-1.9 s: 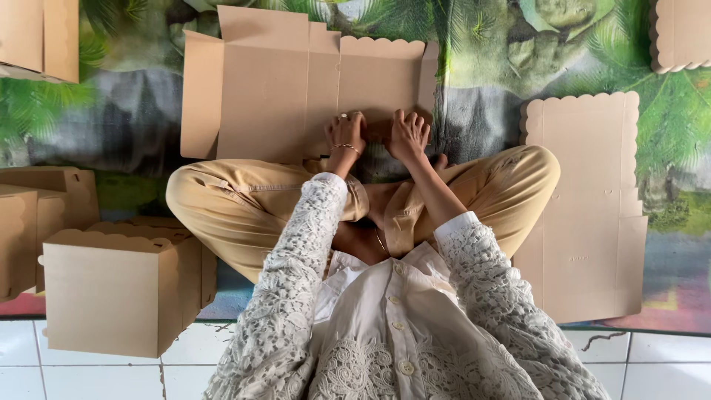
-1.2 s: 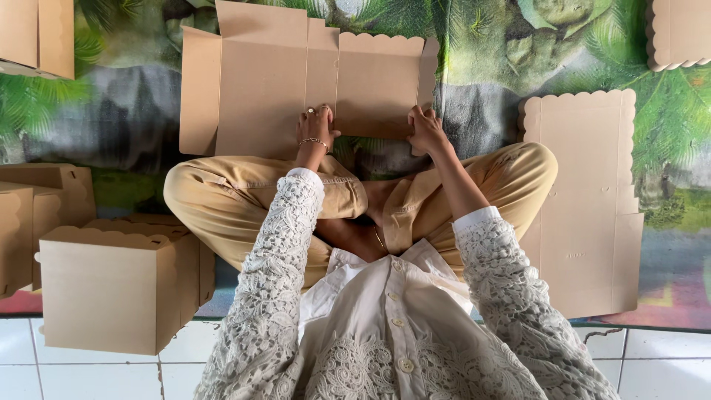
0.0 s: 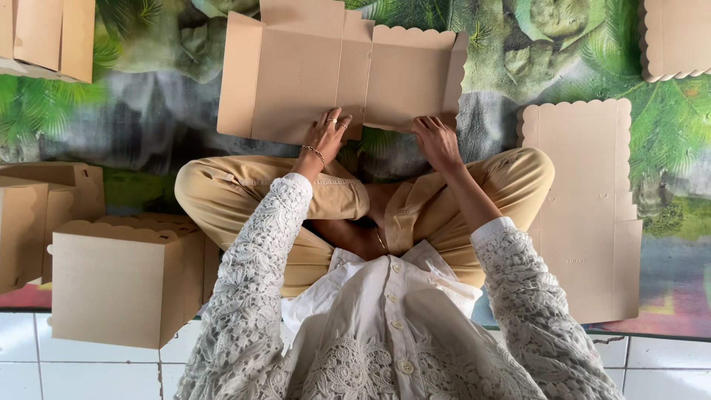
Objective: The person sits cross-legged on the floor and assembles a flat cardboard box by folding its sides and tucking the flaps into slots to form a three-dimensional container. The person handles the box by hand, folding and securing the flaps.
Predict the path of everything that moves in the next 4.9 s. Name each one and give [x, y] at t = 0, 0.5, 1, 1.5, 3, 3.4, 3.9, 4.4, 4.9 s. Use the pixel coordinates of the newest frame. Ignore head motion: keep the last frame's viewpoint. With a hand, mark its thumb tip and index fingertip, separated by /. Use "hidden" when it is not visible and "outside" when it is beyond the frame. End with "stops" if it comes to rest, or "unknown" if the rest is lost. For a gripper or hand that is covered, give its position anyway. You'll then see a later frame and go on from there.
brown cardboard box blank with scalloped edges: [339, 72] [341, 72] [344, 72] [349, 77] [349, 85] [347, 81] [347, 83] [351, 80] [351, 66]
left hand: [338, 144]/[348, 119] [343, 144]/[351, 125] [349, 140]/[355, 119] [354, 126]/[353, 116] [341, 132]/[332, 107] [339, 128]/[334, 108] [332, 124]/[330, 110] [253, 88]/[228, 66] [252, 93]/[249, 92]
right hand: [417, 131]/[417, 132] [404, 146]/[400, 127] [399, 126]/[389, 124] [387, 130]/[390, 131] [362, 131]/[368, 110] [361, 133]/[366, 110] [367, 134]/[367, 113] [360, 157]/[358, 143] [402, 135]/[374, 127]

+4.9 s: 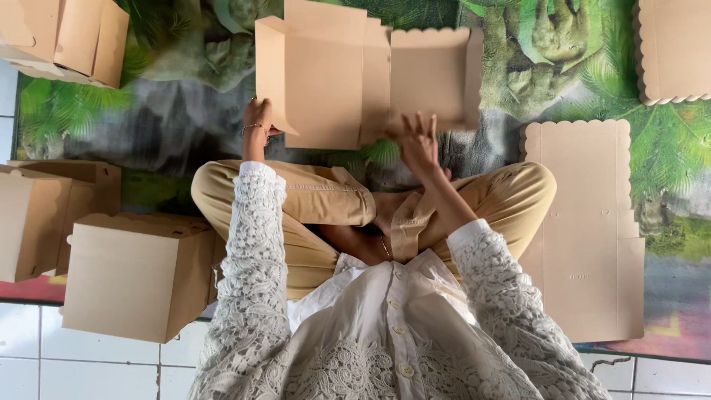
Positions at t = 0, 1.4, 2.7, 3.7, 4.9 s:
brown cardboard box blank with scalloped edges: [362, 78] [349, 86] [352, 68] [358, 73] [358, 72]
left hand: [269, 99]/[265, 99] [316, 128]/[309, 131] [356, 143]/[335, 124] [353, 147]/[346, 146] [360, 152]/[360, 156]
right hand: [409, 141]/[383, 133] [408, 161]/[416, 158] [430, 120]/[469, 92] [401, 149]/[397, 158] [385, 144]/[388, 135]

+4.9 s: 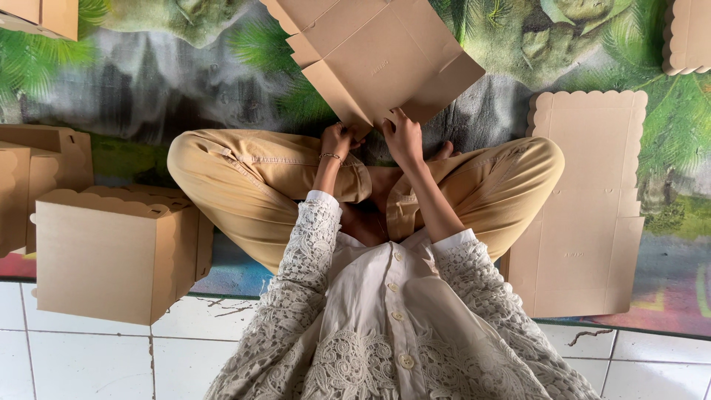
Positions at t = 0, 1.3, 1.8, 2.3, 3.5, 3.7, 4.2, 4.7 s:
brown cardboard box blank with scalloped edges: [358, 32] [357, 34] [353, 33] [346, 34] stops
right hand: [386, 119]/[390, 109] [374, 130]/[372, 115] [378, 118]/[386, 110] [360, 101]/[376, 124] [374, 115]/[370, 115] [373, 114]/[371, 116] [369, 113]/[370, 112] [368, 109]/[371, 109]

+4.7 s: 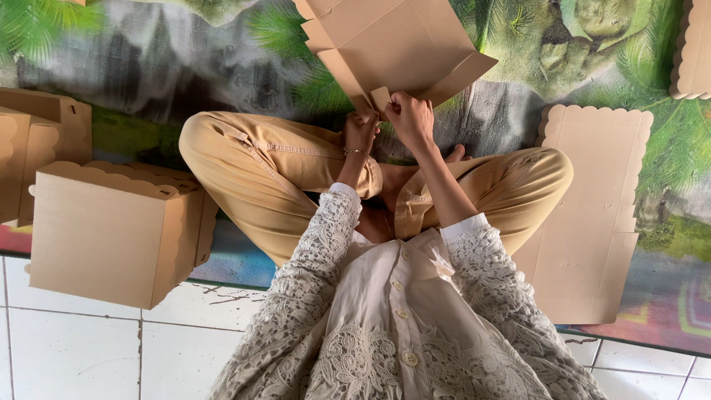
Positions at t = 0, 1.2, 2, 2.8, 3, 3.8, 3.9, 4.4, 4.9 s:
left hand: [378, 114]/[371, 116] [403, 112]/[399, 106] [407, 119]/[400, 114] [405, 119]/[395, 114] [361, 100]/[342, 80] [384, 109]/[374, 116] [385, 109]/[377, 116] stops
right hand: [389, 105]/[391, 106] [416, 106]/[413, 104] [415, 116]/[413, 112] [413, 116]/[416, 121] [411, 114]/[416, 121] [397, 106]/[395, 104] [396, 103]/[394, 101] [398, 106]/[393, 109] [400, 101]/[398, 112]

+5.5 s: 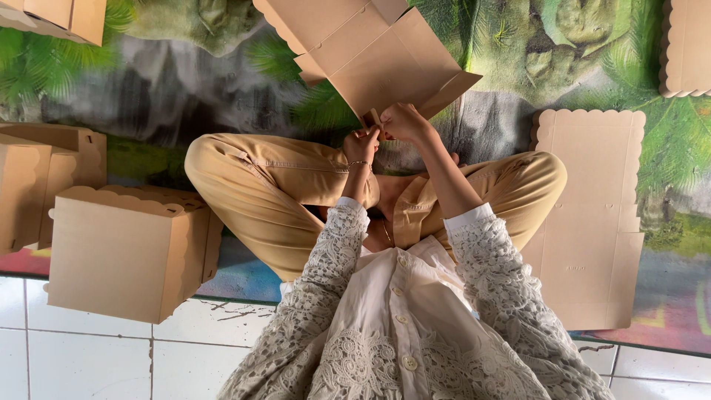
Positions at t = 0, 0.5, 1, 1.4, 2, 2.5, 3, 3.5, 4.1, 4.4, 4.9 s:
left hand: [380, 128]/[376, 138] [381, 136]/[371, 145] [379, 135]/[370, 143] [377, 139]/[370, 145] [381, 140]/[373, 144] [382, 143]/[374, 148] [380, 137]/[371, 144] stops
right hand: [389, 123]/[384, 120] [387, 134]/[392, 138] [385, 132]/[387, 139] [383, 133]/[383, 134] [384, 137]/[385, 139] [385, 138]/[386, 138] [384, 133]/[385, 137] [389, 132]/[386, 133] stops

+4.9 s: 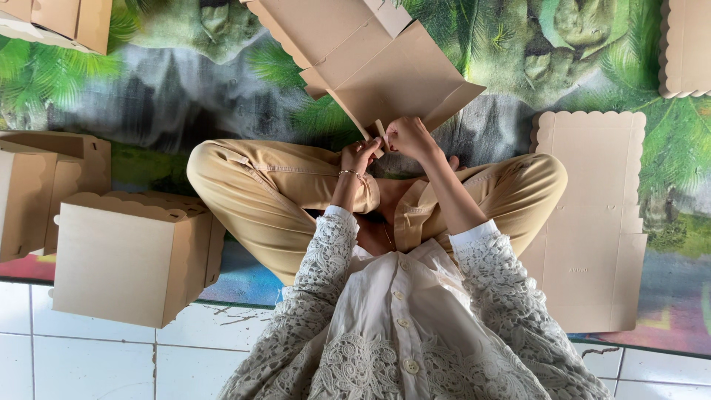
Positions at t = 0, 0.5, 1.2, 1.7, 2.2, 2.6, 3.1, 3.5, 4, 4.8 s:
right hand: [391, 135]/[387, 139] [390, 141]/[389, 138] [393, 140]/[393, 139] [392, 145]/[392, 144] [390, 143]/[389, 142] [389, 143]/[388, 143] [386, 147]/[385, 138] [381, 145]/[382, 144] [380, 146]/[382, 144] [389, 146]/[380, 134]

